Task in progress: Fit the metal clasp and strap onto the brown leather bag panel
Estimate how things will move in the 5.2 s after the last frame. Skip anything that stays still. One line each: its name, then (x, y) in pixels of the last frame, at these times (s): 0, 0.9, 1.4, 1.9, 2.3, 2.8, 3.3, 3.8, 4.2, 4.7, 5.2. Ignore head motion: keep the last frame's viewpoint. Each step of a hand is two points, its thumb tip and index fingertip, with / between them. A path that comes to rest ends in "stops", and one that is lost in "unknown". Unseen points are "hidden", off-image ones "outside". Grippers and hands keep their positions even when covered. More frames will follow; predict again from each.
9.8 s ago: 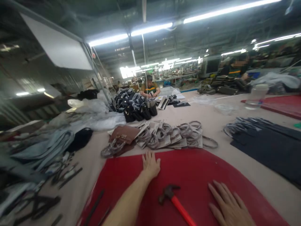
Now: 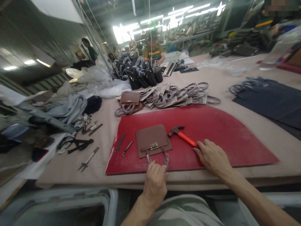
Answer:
brown leather bag panel with clasp and handle: (153, 140) (157, 146) stops
small metal punch: (127, 148) (127, 148) (127, 148) (129, 145) (129, 145) (121, 144) (122, 149) (126, 150) (128, 151) (124, 150) (107, 144)
claw hammer with orange and black handle: (200, 148) (209, 141) stops
left hand: (164, 172)/(168, 170) (168, 188)/(173, 186) (128, 156)/(129, 153) (125, 143)/(125, 144) (126, 148)/(125, 150) (122, 144)/(123, 142) (126, 146)/(126, 146) (128, 145)/(129, 146) (130, 150)/(131, 149) (126, 145)/(125, 146) (112, 142)/(113, 146)
right hand: (196, 147)/(199, 145) (162, 157)/(161, 144) (162, 155)/(161, 144) (163, 157)/(161, 144) (162, 156)/(161, 144) (161, 155)/(161, 144) (161, 155)/(161, 144) (161, 155)/(161, 144) (161, 157)/(161, 144) (165, 158)/(166, 147) (165, 158)/(165, 147)

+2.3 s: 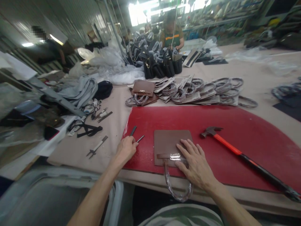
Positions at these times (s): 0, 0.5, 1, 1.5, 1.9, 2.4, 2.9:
small metal punch: (139, 140) (133, 139) (134, 145) (137, 145) (140, 147) (135, 146) (117, 135)
left hand: (136, 143)/(135, 144) (135, 139)/(135, 137) (139, 143)/(138, 142) (141, 142)/(140, 142) (142, 147)/(143, 146) (138, 141)/(136, 141) (123, 134)/(123, 138)
right hand: (178, 160)/(177, 145) (177, 158)/(177, 145) (177, 158)/(177, 145) (176, 159)/(177, 145) (176, 160)/(177, 146) (182, 163)/(183, 151) (182, 163)/(183, 151)

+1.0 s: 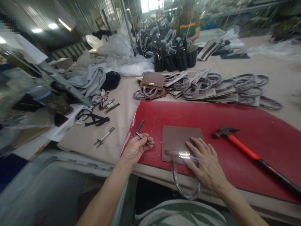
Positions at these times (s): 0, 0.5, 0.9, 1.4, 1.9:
small metal punch: (143, 139) (146, 140) (148, 142) (144, 140) (125, 128)
left hand: (148, 137)/(147, 136) (151, 137)/(149, 137) (151, 142)/(152, 141) (147, 136)/(145, 135) (131, 127)/(131, 131)
right hand: (186, 157)/(187, 143) (186, 157)/(187, 143) (186, 158)/(187, 144) (192, 162)/(193, 150) (192, 162)/(193, 150)

